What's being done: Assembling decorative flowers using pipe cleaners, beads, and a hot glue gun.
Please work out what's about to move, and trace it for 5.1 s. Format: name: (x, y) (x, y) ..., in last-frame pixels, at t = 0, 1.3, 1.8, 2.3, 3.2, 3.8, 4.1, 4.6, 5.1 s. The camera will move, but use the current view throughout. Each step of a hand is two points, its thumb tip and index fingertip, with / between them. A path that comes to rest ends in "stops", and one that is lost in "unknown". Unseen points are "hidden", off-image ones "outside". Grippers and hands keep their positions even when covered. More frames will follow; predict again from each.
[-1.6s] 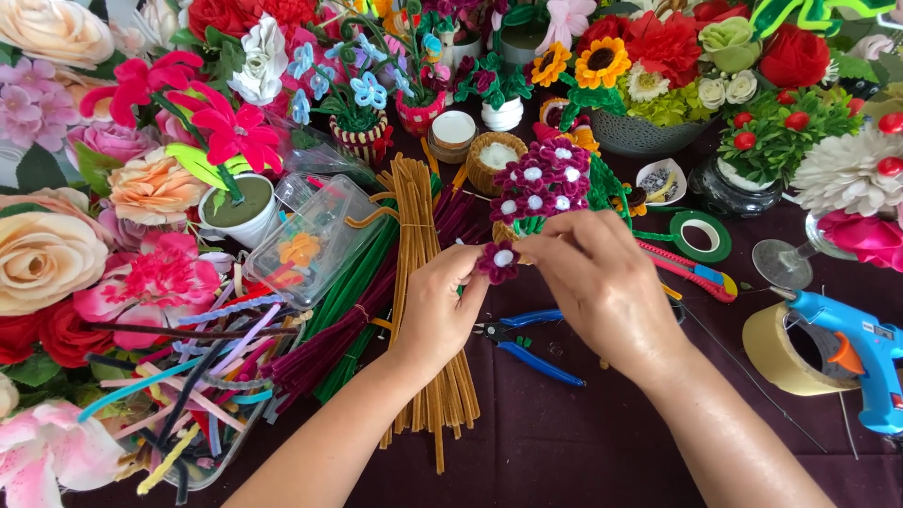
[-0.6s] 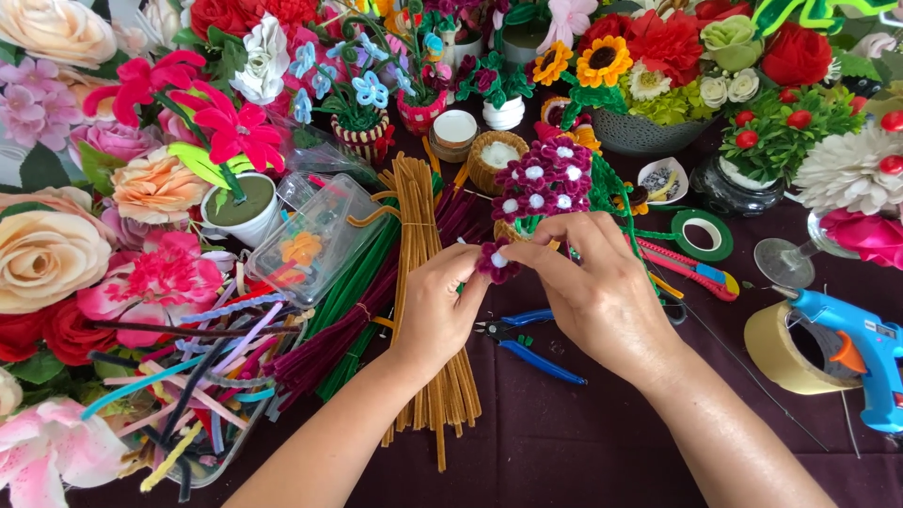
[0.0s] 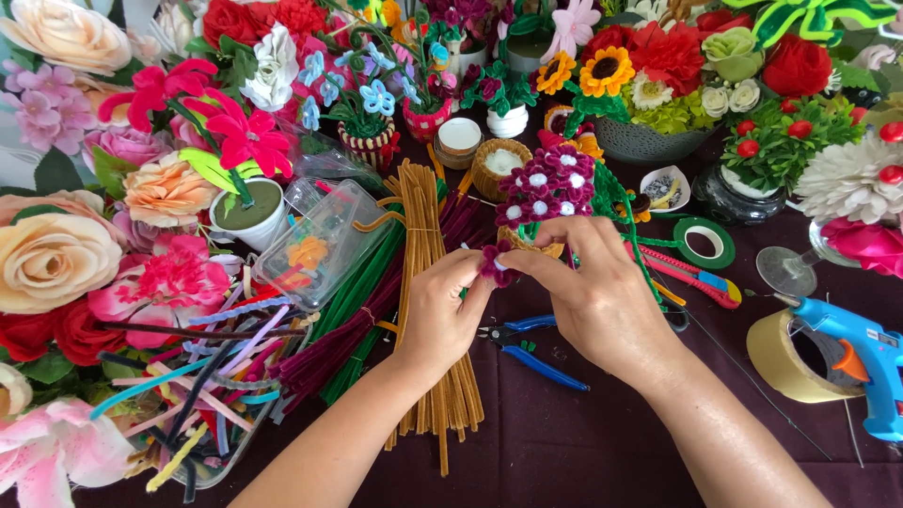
single purple pipe-cleaner flower with white center: (498, 264) (492, 262) (488, 250) (451, 223) (477, 247) (502, 242) (504, 243) (528, 277) (607, 254)
left hand: (501, 262)/(509, 272) (491, 269)/(502, 266) (491, 257)/(503, 258) (472, 231)/(479, 221) (495, 253)/(498, 256) (527, 252)/(531, 248) (529, 257)/(529, 249) (545, 296)/(541, 282) (540, 273)/(495, 198)
right hand: (554, 257)/(516, 263) (555, 278)/(509, 268) (518, 283)/(524, 246) (493, 279)/(497, 251) (479, 285)/(484, 260) (539, 288)/(523, 269) (527, 303)/(516, 294) (523, 303)/(521, 300) (568, 249)/(569, 239)

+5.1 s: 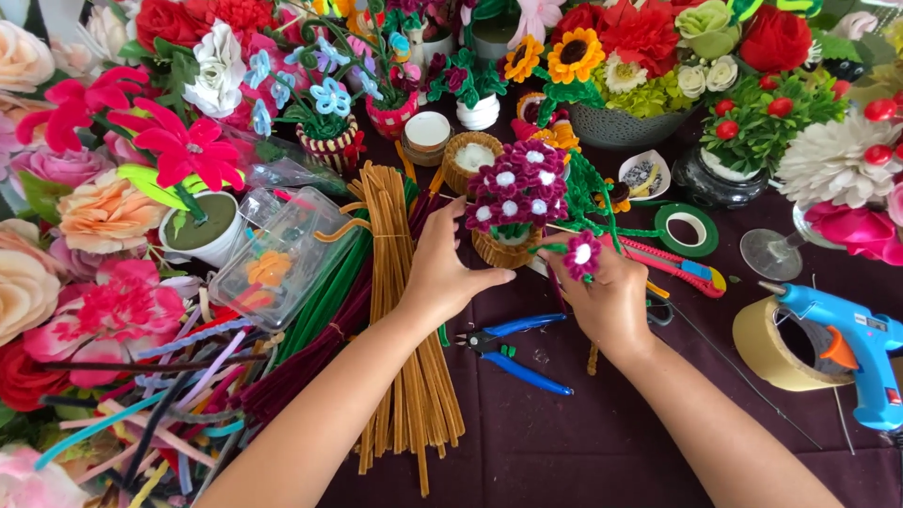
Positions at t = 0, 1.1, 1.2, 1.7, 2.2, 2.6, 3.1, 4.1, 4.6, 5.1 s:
single purple pipe-cleaner flower with white center: (581, 254) (546, 250) (546, 248) (543, 247) (540, 246) (536, 246) (537, 247) (527, 248) stops
left hand: (513, 278)/(463, 199) (508, 253)/(499, 220) (503, 242)/(496, 214) (512, 221)/(498, 216) stops
right hand: (542, 250)/(541, 240) (527, 247)/(541, 259) (523, 246)/(539, 257) (524, 243)/(522, 239) (532, 248)/(538, 254) (528, 246)/(540, 261) (530, 247)/(539, 259) (526, 245)/(538, 259) (524, 250)/(538, 259) (524, 247)/(531, 256)

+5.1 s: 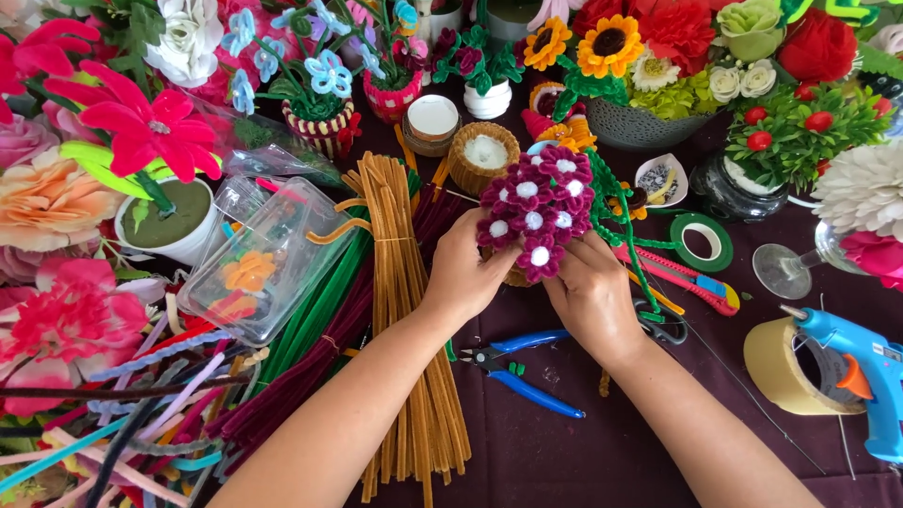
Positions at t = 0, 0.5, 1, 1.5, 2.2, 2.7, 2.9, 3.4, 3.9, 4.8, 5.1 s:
single purple pipe-cleaner flower with white center: (539, 257) (536, 257) (536, 259) (540, 256) (538, 258) (538, 258) (538, 258) (536, 258) (536, 258) (550, 267) (556, 275)
left hand: (536, 236)/(520, 225) (533, 237)/(518, 220) (532, 239)/(517, 224) (534, 238)/(520, 229) (532, 240)/(523, 223) (533, 240)/(522, 224) (534, 239)/(523, 223) (533, 242)/(522, 226) (533, 245)/(525, 232) (554, 288)/(540, 222) (545, 280)/(534, 223)
right hand: (541, 257)/(546, 266) (540, 257)/(545, 266) (539, 262)/(547, 270) (544, 264)/(549, 266) (544, 264)/(548, 264) (546, 262)/(548, 263) (546, 262)/(549, 264) (546, 264)/(549, 270) (540, 265)/(550, 275) (557, 277)/(552, 262) (566, 285)/(559, 286)

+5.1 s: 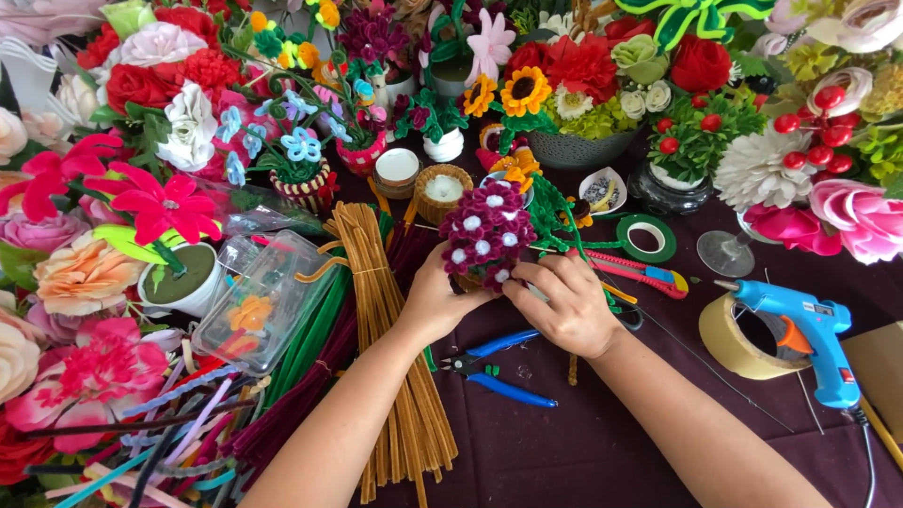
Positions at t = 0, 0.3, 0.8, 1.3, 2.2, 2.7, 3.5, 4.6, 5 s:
single purple pipe-cleaner flower with white center: (499, 277) (494, 269) (501, 272) (476, 269) stops
purple pipe cleaner: hidden hidden hidden hidden hidden hidden (298, 172) (351, 238) (364, 243)
left hand: (499, 285)/(485, 239) (502, 283)/(481, 237) (517, 293)/(473, 235) (494, 297)/(463, 232) (277, 340)/(288, 316) (371, 416)/(330, 373) (375, 416)/(331, 375) (361, 252)/(370, 232) (380, 265)/(390, 241)
right hand: (511, 285)/(508, 288) (518, 300)/(521, 292) (545, 246)/(537, 248) (585, 218)/(586, 205) (364, 343)/(371, 349) (351, 324)/(344, 330) (353, 162)/(317, 152) (435, 408)/(407, 368) (431, 398)/(397, 385)

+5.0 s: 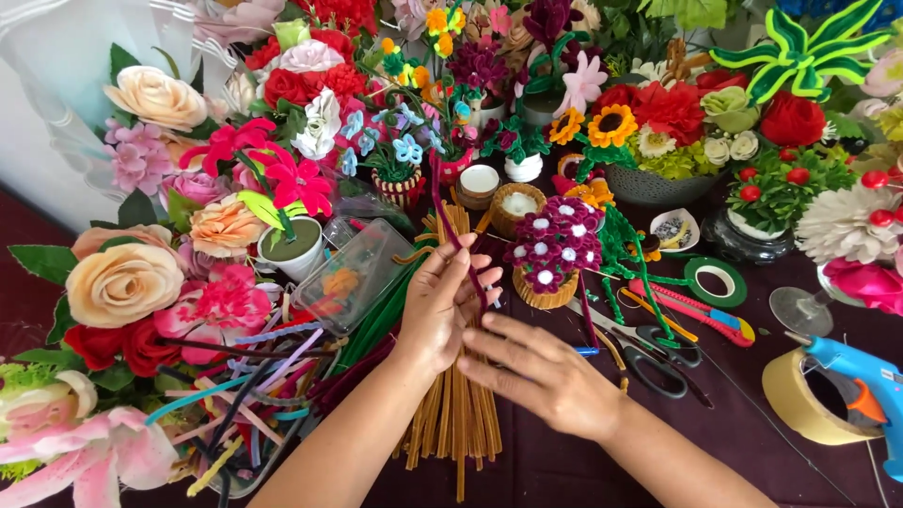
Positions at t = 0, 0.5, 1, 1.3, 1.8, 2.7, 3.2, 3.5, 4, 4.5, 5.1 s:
purple pipe cleaner: (451, 237) (491, 290) (465, 264) (484, 266) (506, 259) (463, 264) (467, 255) (463, 258) (503, 282) (531, 324) (521, 321)
left hand: (463, 257)/(473, 240) (490, 277)/(500, 261) (464, 261)/(474, 245) (481, 272)/(499, 257) (505, 284)/(531, 274) (467, 263)/(486, 258) (474, 271)/(495, 265) (467, 265)/(487, 267) (508, 285)/(527, 294) (543, 316)/(560, 326) (527, 299)/(542, 295)
right hand: (490, 380)/(466, 360) (499, 355)/(485, 342) (481, 359)/(474, 357) (498, 325)/(488, 330) (508, 310)/(502, 319) (502, 323)/(496, 338) (505, 328)/(503, 338) (507, 327)/(507, 322) (569, 280)/(561, 263) (561, 303)/(564, 294) (535, 318)/(533, 296)

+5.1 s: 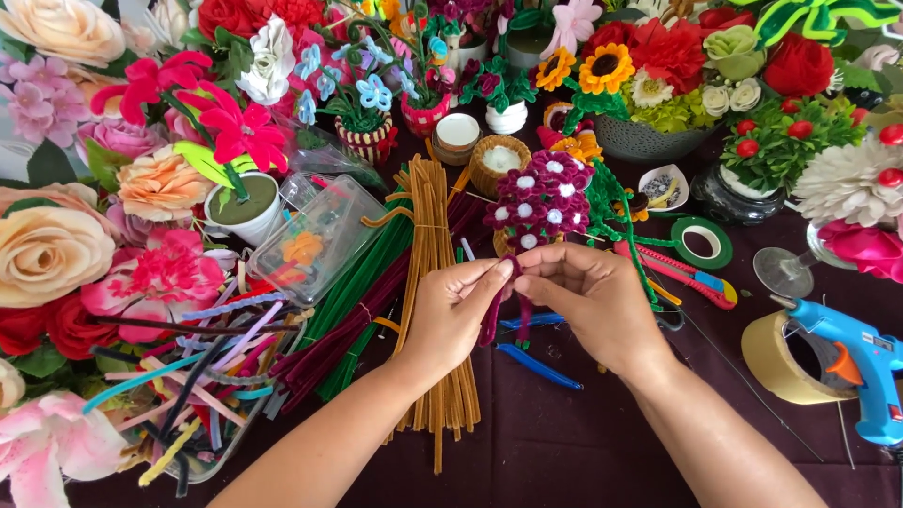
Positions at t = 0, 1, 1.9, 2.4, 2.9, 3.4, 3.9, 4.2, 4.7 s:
purple pipe cleaner: (502, 289) (504, 294) (475, 275) (473, 278) (469, 276) (466, 266) (473, 248) (468, 250) (457, 250)
left hand: (509, 266)/(525, 261) (517, 271)/(534, 276) (472, 239)/(489, 229) (468, 245)/(480, 231) (460, 243)/(470, 226) (451, 233)/(462, 219) (484, 241)/(484, 218) (473, 240)/(482, 225) (461, 229)/(471, 217)
right hand: (517, 287)/(515, 262) (522, 279)/(518, 253) (508, 277)/(485, 285) (494, 290)/(489, 300) (477, 290)/(477, 310) (482, 293)/(477, 300) (497, 279)/(492, 282) (490, 287)/(487, 285) (526, 373)/(524, 313)

